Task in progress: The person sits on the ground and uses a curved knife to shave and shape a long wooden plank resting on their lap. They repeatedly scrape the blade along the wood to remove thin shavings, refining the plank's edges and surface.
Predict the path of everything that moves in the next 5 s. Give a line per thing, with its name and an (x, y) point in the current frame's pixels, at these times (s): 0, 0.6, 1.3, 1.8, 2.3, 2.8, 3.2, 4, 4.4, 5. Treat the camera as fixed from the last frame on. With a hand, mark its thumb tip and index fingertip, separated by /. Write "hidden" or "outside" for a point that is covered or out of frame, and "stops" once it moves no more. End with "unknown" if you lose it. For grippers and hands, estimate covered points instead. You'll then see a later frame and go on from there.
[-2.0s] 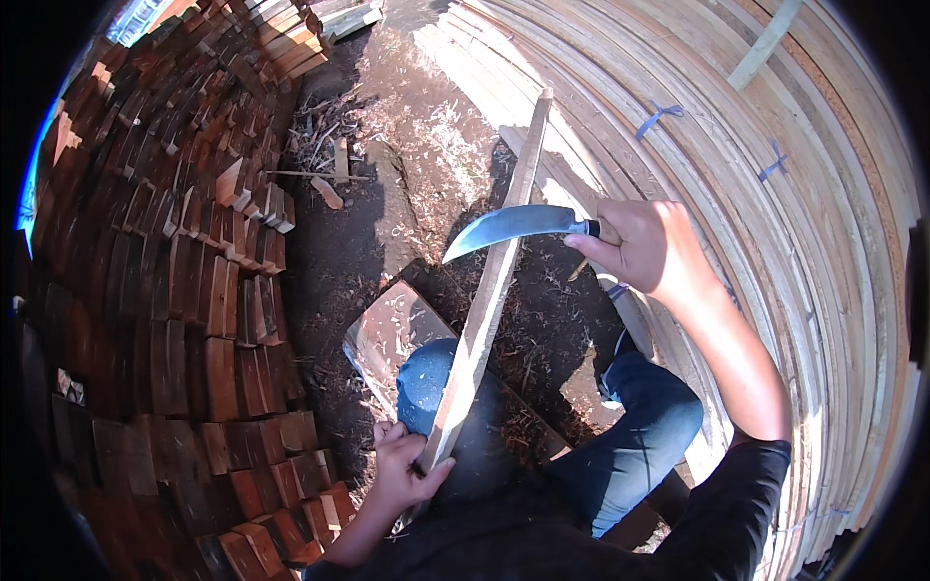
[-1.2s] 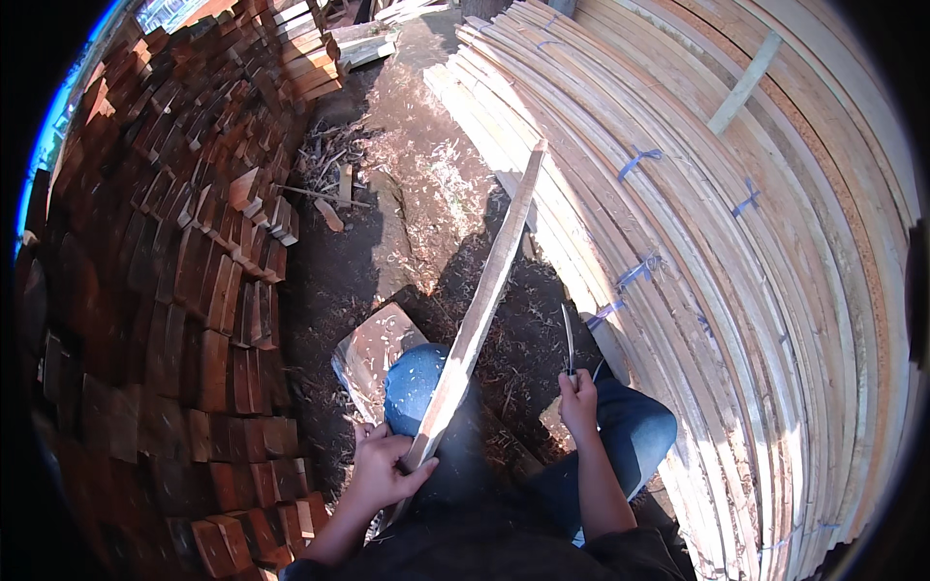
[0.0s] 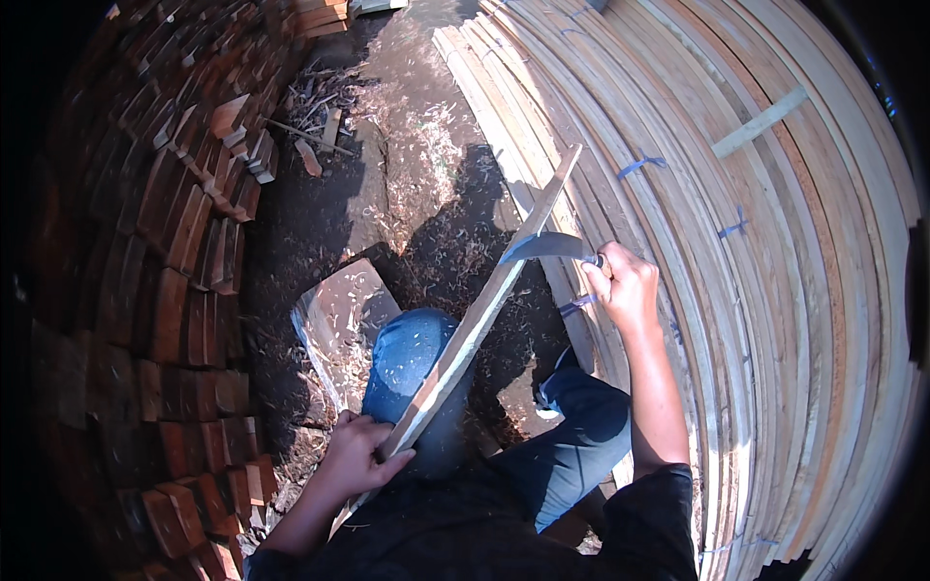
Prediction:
long narrow wooden plank: (485, 308) (490, 310) (482, 307) (483, 306) (475, 309) (482, 301) (477, 298) (434, 331) (444, 354) (438, 362)
curved knife: (559, 244) (645, 178) (557, 230) (554, 224) (519, 271) (629, 174) (530, 322) (533, 377) (551, 378) (552, 377)
left hand: (410, 458)/(395, 444) (409, 458)/(394, 445) (409, 457)/(398, 443) (408, 455)/(391, 445) (407, 455)/(393, 444) (406, 455)/(386, 447) (407, 456)/(390, 444) (404, 431)/(396, 429) (416, 431)/(406, 409) (396, 461)/(374, 437)
right hand: (577, 265)/(604, 262) (638, 215)/(650, 238) (581, 255)/(612, 267) (572, 256)/(601, 270) (560, 264)/(586, 274) (621, 220)/(634, 248) (520, 349)/(524, 356) (514, 406)/(518, 411) (526, 413)/(527, 415) (544, 408)/(535, 417)

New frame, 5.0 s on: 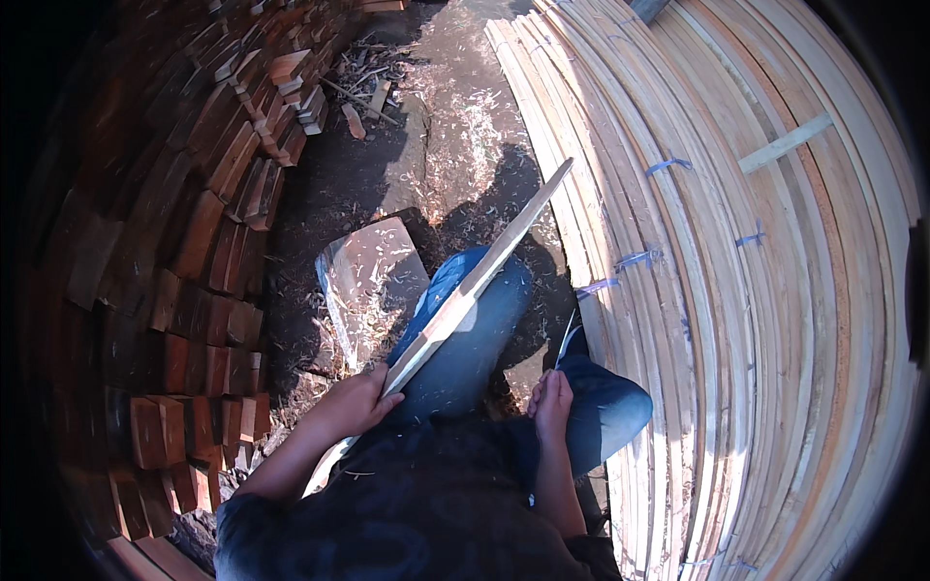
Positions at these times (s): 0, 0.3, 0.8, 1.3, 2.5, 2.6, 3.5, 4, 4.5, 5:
long narrow wooden plank: (459, 305) (461, 294) (497, 299) (505, 297) (495, 277) (495, 279) (490, 272) (487, 276) (494, 280) (484, 284)
curved knife: (564, 343) (565, 272) (556, 253) (643, 225) (563, 221) (565, 223) (716, 175) (542, 218) (664, 160) (551, 216)
left hand: (402, 396)/(384, 372) (418, 369)/(399, 361) (424, 382)/(409, 375) (423, 387)/(407, 378) (419, 382)/(407, 375) (419, 381)/(406, 374) (420, 380)/(407, 374) (414, 386)/(397, 379) (411, 391)/(394, 385) (405, 390)/(390, 384)
right hand: (552, 371)/(543, 380) (568, 306)/(565, 313) (564, 277)/(579, 288) (641, 242)/(644, 266) (573, 239)/(602, 259) (573, 242)/(600, 262) (706, 197)/(701, 234) (561, 240)/(588, 257) (658, 189)/(664, 223) (566, 230)/(589, 246)

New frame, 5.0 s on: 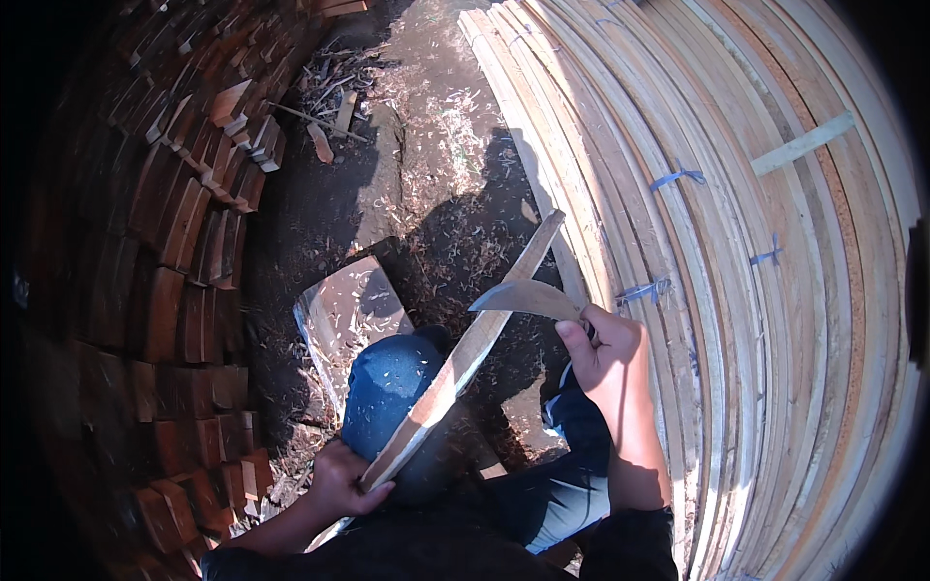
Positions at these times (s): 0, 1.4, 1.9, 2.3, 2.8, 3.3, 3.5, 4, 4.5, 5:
long narrow wooden plank: (464, 360) (414, 381) (428, 382) (446, 382) (463, 364) (468, 347) (469, 343) (464, 339) (455, 341) (447, 347)
curved knife: (535, 298) (508, 359) (521, 353) (538, 376) (490, 377) (686, 325) (548, 350) (696, 267) (516, 324) (510, 325)
left hand: (387, 488)/(372, 479) (391, 454)/(376, 439) (395, 467)/(366, 463) (404, 464)/(379, 452) (406, 467)/(381, 454) (399, 469)/(375, 456) (400, 470)/(377, 458) (396, 470)/(377, 455) stops
right hand: (554, 320)/(584, 333) (510, 389)/(521, 378) (525, 385)/(530, 387) (526, 414)/(523, 408) (519, 404)/(535, 399) (667, 361)/(656, 372) (565, 385)/(574, 389) (674, 301)/(663, 316) (536, 352)/(561, 359) (537, 345)/(577, 353)

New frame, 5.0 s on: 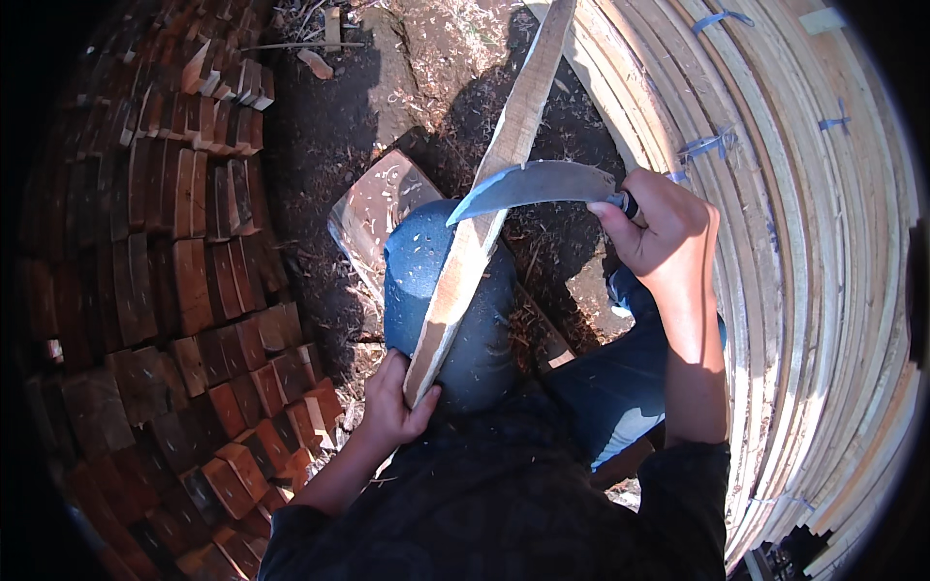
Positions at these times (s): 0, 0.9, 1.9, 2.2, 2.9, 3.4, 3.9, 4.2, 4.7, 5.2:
long narrow wooden plank: (482, 225) (508, 222) (507, 218) (504, 210) (505, 215) (503, 218) (483, 206) (488, 202) (479, 212) (460, 207)
curved knife: (546, 180) (773, 82) (777, 112) (556, 159) (574, 139) (636, 134) (565, 104) (572, 95) (522, 156) (556, 86)
left hand: (436, 388)/(416, 372) (443, 384)/(418, 372) (442, 383)/(419, 370) (440, 383)/(418, 369) (444, 380)/(418, 367) (443, 383)/(419, 370) (440, 376)/(418, 364) (442, 376)/(420, 362) (440, 378)/(422, 354) (434, 376)/(420, 351)
right hand: (587, 204)/(642, 212) (772, 120)/(771, 158) (764, 142)/(754, 185) (583, 190)/(639, 209) (588, 175)/(641, 192) (650, 163)/(660, 189) (586, 130)/(647, 149) (584, 120)/(646, 139) (551, 166)/(615, 173) (589, 117)/(647, 131)

